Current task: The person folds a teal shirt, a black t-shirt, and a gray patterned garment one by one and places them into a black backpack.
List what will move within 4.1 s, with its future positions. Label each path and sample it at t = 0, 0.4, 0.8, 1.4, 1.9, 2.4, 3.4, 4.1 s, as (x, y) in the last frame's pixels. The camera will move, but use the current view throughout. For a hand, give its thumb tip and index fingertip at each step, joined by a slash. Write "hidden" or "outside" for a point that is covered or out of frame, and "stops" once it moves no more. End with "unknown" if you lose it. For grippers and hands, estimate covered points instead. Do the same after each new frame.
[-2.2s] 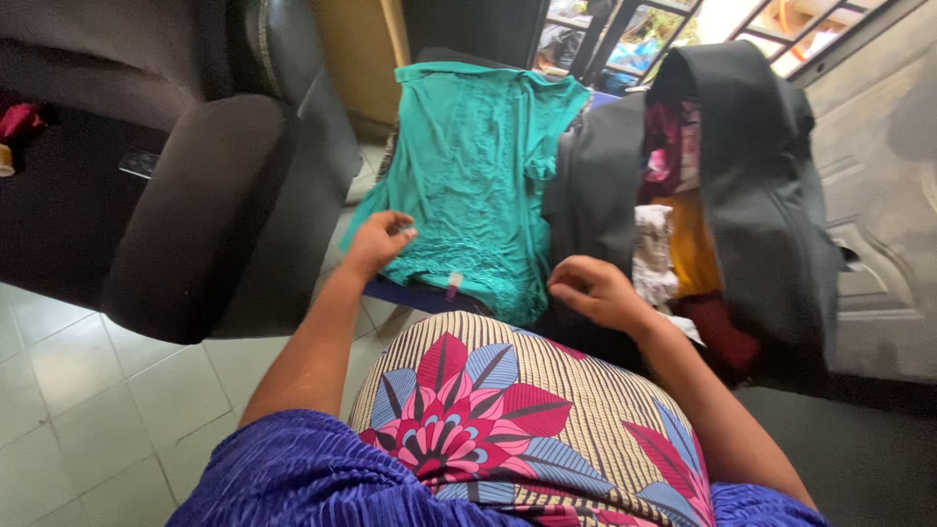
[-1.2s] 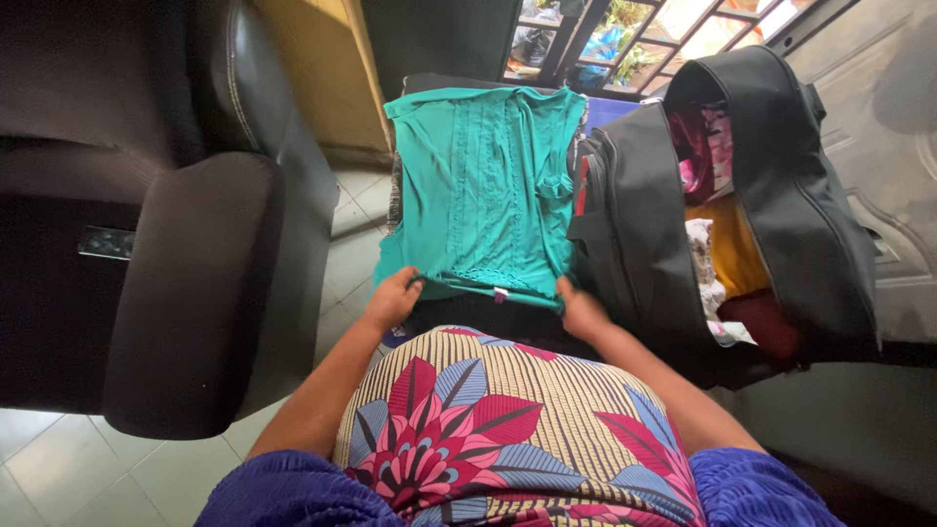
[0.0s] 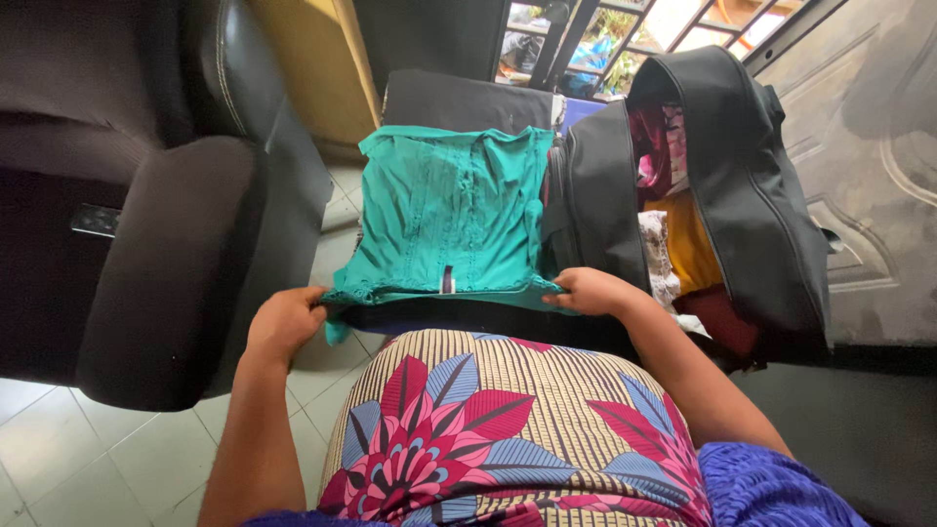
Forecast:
teal shirt: (451, 220) (453, 201) (455, 72) (458, 196) (407, 188) outside (679, 194) (625, 189)
left hand: (325, 307)/(329, 291) (334, 235)/(344, 241) (301, 68)/(301, 27) (328, 280)/(332, 273) (298, 256)/(311, 258) outside (595, 306)/(603, 288) (508, 297)/(509, 272)
right hand: (547, 303)/(553, 297) (559, 232)/(553, 239) (624, 84)/(619, 59) (558, 268)/(551, 261) (509, 171)/(495, 167) outside (824, 318)/(817, 301) (787, 269)/(779, 270)

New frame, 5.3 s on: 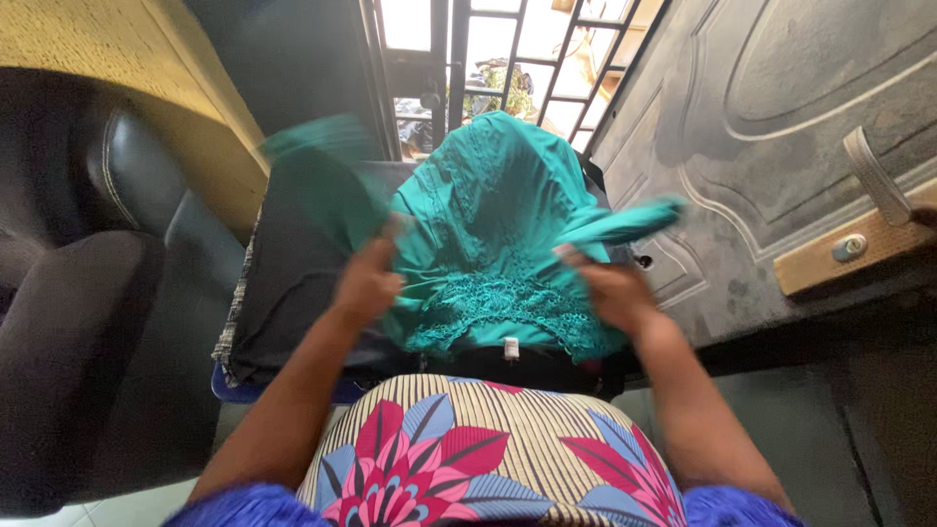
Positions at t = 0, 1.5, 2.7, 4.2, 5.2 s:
left hand: (393, 280)/(394, 244) (430, 240)/(431, 232) (491, 275)/(474, 256) (514, 320)/(509, 289) (493, 285)/(525, 248)
right hand: (602, 277)/(578, 245) (550, 265)/(541, 251) (609, 266)/(593, 251) (530, 320)/(516, 304) (521, 378)/(523, 368)

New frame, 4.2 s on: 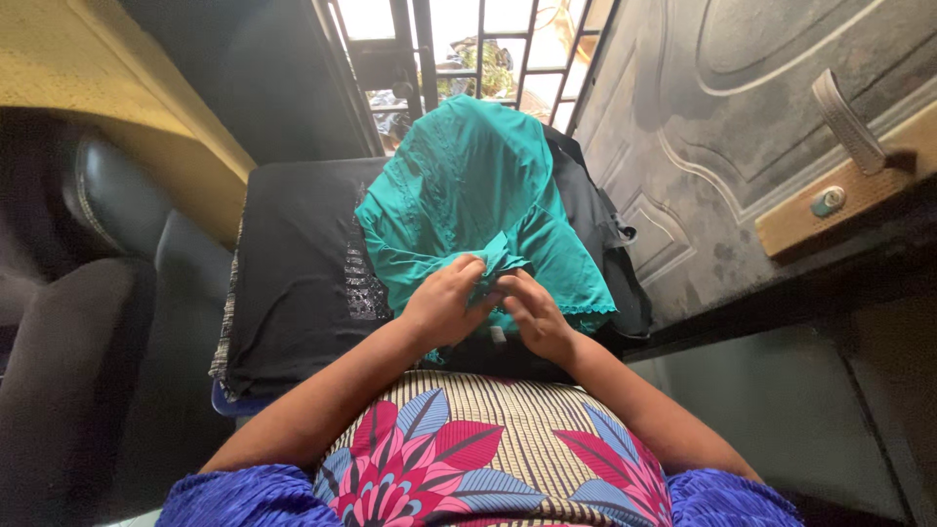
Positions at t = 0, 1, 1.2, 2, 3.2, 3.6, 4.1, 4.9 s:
teal shirt: (476, 212) (472, 211) (474, 213) (480, 219) (469, 209) (466, 211) (478, 223) (355, 199)
left hand: (496, 302)/(488, 271) (473, 268)/(501, 228) (474, 289)/(492, 268) (466, 283)/(473, 270) (466, 266)/(487, 249) (504, 287)/(509, 268) (471, 223)/(485, 205) (149, 109)/(156, 105)
right hand: (513, 300)/(498, 285) (513, 359)/(514, 349) (513, 356)/(517, 348) (525, 346)/(531, 337) (536, 339)/(534, 332) (534, 302)/(534, 296) (552, 282)/(545, 279) (524, 285)/(535, 271)

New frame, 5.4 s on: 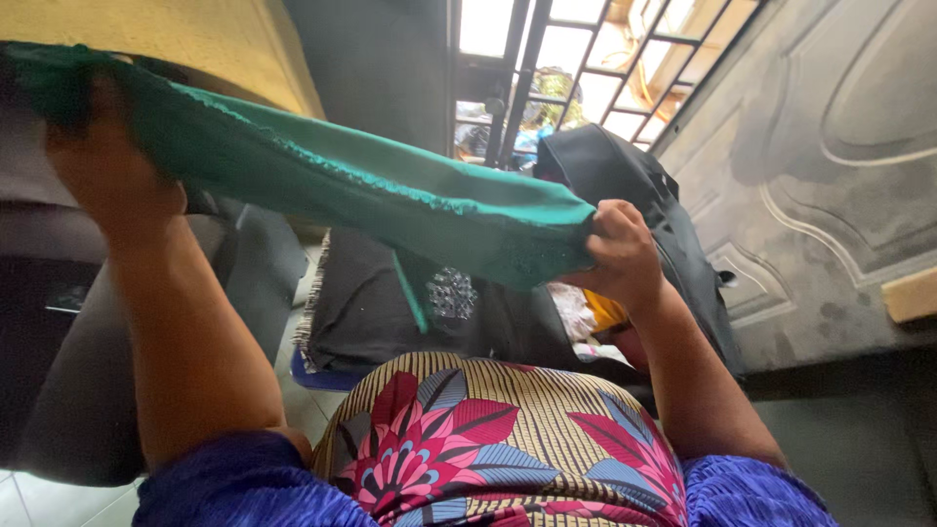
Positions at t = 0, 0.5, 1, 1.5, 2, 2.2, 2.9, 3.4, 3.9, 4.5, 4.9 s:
teal shirt: (359, 187) (316, 254) (300, 272) (306, 258) (271, 276) (271, 265) (346, 262) (377, 162) (373, 136) (371, 102) (519, 208)
left hand: (110, 88)/(142, 97) (23, 140)/(71, 151) (5, 151)/(34, 152) (53, 154)/(46, 152) (84, 156)/(86, 150) (102, 164)/(48, 155) (140, 171)/(138, 178) (179, 57)/(184, 72) (166, 87)/(183, 86) (154, 60)/(163, 60) (330, 267)/(359, 258)
right hand: (557, 274)/(579, 243) (527, 274)/(514, 252) (510, 293)/(511, 278) (521, 275)/(511, 256) (505, 365)/(471, 356) (474, 351)/(468, 334) (531, 283)/(532, 269) (535, 115)/(529, 103) (560, 83)/(563, 86) (563, 41)/(560, 28) (714, 201)/(695, 190)

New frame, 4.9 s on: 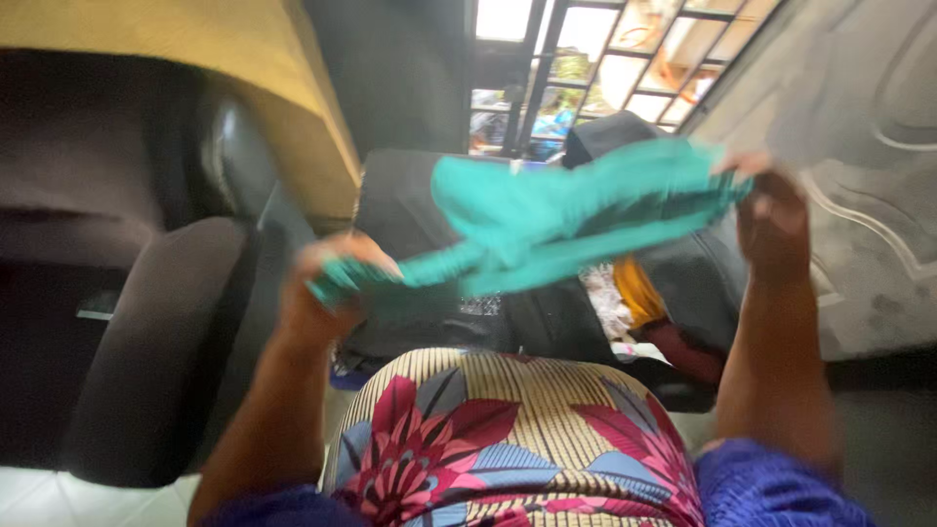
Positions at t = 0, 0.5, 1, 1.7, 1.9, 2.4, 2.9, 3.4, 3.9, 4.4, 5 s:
teal shirt: (545, 217) (601, 290) (603, 286) (604, 277) (597, 274) (592, 215) (566, 144) (482, 177) (478, 189) (527, 217) (511, 259)
left hand: (354, 282)/(382, 271) (514, 313)/(522, 302) (520, 209)/(499, 199) (681, 372)/(679, 270) (682, 329)/(657, 248) (590, 195)/(619, 218) (553, 95)/(600, 95) (406, 139)/(448, 116) (395, 178)/(434, 151) (419, 221)/(423, 224) (459, 233)/(455, 207)
right hand: (750, 205)/(729, 193) (783, 354)/(772, 350) (770, 320)/(763, 318) (776, 296)/(779, 286) (727, 270)/(740, 251) (659, 274)/(709, 227) (513, 277)/(547, 230) (556, 195)/(533, 181) (558, 178)/(527, 170) (546, 191)/(518, 179) (510, 224)/(494, 225)

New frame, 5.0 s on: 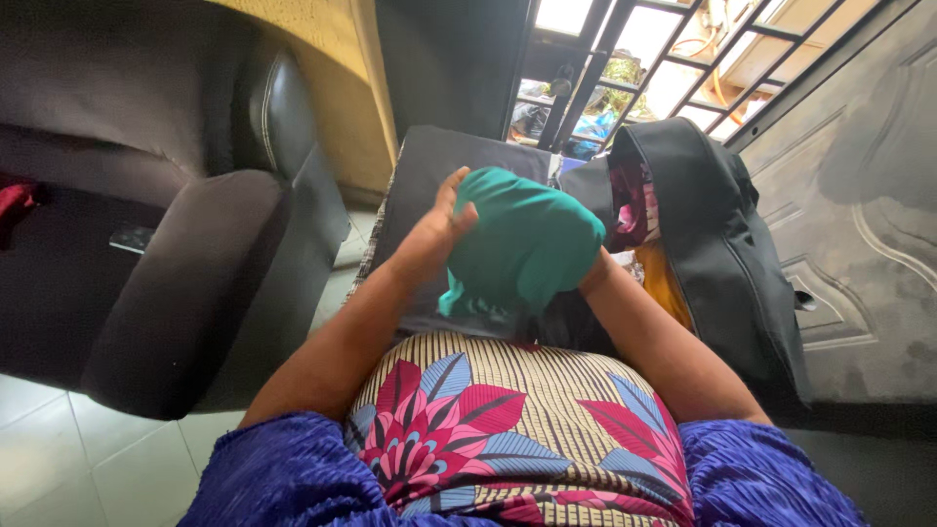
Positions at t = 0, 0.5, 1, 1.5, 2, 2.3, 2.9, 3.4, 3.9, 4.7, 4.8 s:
teal shirt: (520, 242) (505, 246) (506, 249) (501, 260) (435, 190) (466, 196) (552, 203) (555, 221) (501, 241) (474, 237) (479, 247)
left hand: (471, 207)/(471, 182) (476, 239)/(485, 224) (472, 246)/(472, 205) (500, 302)/(512, 258) (446, 222)/(445, 205) (469, 271)/(482, 223) (468, 227)/(512, 251) (495, 246)/(479, 236) (483, 243)/(524, 244) (488, 258)/(467, 227) (493, 261)/(492, 242)
right hand: (524, 207)/(509, 207) (579, 209)/(556, 204) (556, 220)/(535, 207) (528, 211)/(506, 212) (495, 267)/(532, 182) (482, 264)/(536, 187) (605, 198)/(588, 168) (591, 214)/(565, 196) (529, 258)/(525, 202) (503, 263)/(511, 230) (506, 260)/(511, 239)

